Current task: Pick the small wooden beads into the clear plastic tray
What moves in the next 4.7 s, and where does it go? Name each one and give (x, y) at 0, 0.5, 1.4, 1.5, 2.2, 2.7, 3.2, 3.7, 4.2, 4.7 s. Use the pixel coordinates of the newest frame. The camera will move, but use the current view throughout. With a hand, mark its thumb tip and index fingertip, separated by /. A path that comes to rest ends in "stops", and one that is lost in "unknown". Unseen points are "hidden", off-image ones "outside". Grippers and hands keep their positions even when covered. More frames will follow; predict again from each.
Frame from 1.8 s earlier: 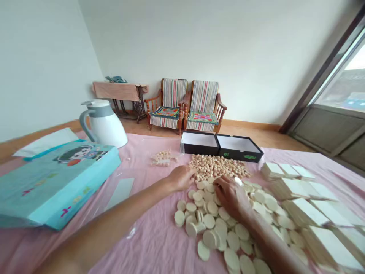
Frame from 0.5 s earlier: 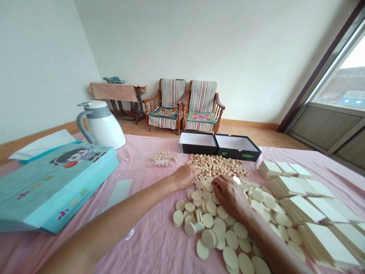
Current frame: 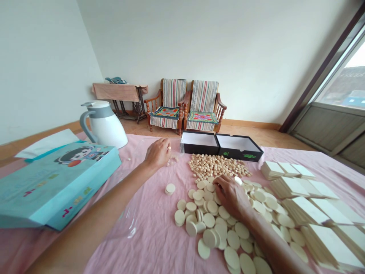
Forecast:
small wooden bead: hidden hidden hidden hidden hidden (199, 154) (180, 142) hidden hidden hidden
small wooden bead: hidden hidden hidden hidden hidden hidden hidden hidden (189, 156) (187, 142)
left hand: (168, 148)/(170, 148) (194, 177)/(196, 179) (169, 156)/(175, 156) (172, 165)/(178, 165) (180, 215)/(186, 218) (176, 210)/(182, 213) (172, 203)/(178, 204) stops
right hand: (217, 185)/(215, 189) (217, 185)/(215, 188) (217, 184)/(214, 187) (217, 182)/(215, 186) (219, 166)/(217, 168) (201, 156)/(198, 156) (183, 143)/(181, 143) (195, 157)/(191, 158) (193, 157)/(191, 158) (188, 142)/(186, 143)

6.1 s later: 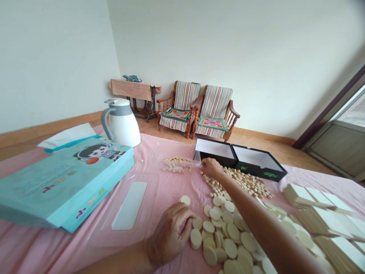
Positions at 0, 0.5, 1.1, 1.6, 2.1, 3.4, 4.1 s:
small wooden bead: (202, 167) (203, 152) hidden hidden hidden hidden hidden
small wooden bead: hidden hidden (203, 170) (205, 154) hidden hidden hidden
right hand: (205, 168)/(202, 167) (206, 154)/(203, 154) (204, 172)/(203, 170) (208, 157)/(206, 156) (213, 159)/(208, 159) (207, 158)/(202, 155) (213, 169)/(209, 166)

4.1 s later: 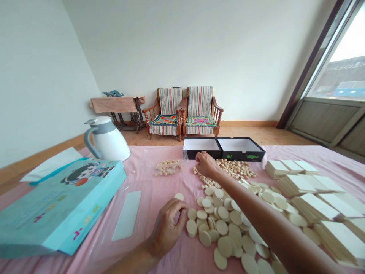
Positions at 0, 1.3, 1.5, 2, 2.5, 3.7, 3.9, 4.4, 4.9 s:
small wooden bead: hidden hidden hidden hidden hidden (203, 185) (204, 184) (160, 151) hidden
left hand: (184, 209)/(189, 212) (185, 211)/(190, 215) (185, 210)/(189, 214) (188, 189)/(197, 188) unknown
right hand: (200, 164)/(196, 162) (191, 155)/(188, 153) (195, 158)/(192, 158) (232, 189)/(227, 189) (234, 187)/(231, 188) (234, 187)/(232, 190) stops

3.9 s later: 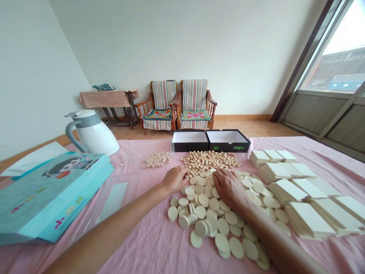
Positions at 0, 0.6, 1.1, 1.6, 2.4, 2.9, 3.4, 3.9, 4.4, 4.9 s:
small wooden bead: (188, 175) (145, 144) hidden hidden hidden hidden hidden hidden hidden hidden
small wooden bead: hidden hidden hidden hidden hidden hidden hidden (188, 158) (174, 146) hidden
left hand: (187, 178)/(189, 179) (145, 147)/(147, 144) (181, 169)/(185, 169) (183, 165)/(186, 166) (183, 165)/(186, 165) (184, 162)/(187, 162) (177, 157)/(181, 157) (184, 160)/(187, 161) (172, 152)/(175, 153) (183, 161)/(186, 162)

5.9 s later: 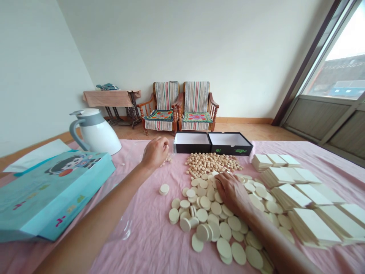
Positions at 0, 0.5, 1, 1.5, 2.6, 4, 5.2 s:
left hand: (168, 148)/(170, 148) (187, 172)/(190, 173) (170, 155)/(172, 155) (168, 153)/(170, 153) (149, 145)/(152, 141) (196, 172)/(200, 175) (167, 150)/(170, 150)

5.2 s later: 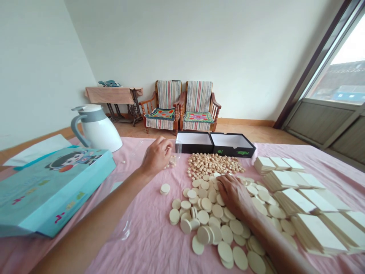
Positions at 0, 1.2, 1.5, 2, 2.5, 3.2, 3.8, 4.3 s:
small wooden bead: hidden hidden hidden (192, 167) (161, 148) hidden hidden hidden
left hand: (169, 149)/(172, 149) (160, 149)/(161, 147) (181, 167)/(183, 169) (189, 173)/(193, 173) (161, 151)/(163, 151) (191, 180)/(195, 181) (161, 150)/(164, 147) (165, 191)/(174, 191)

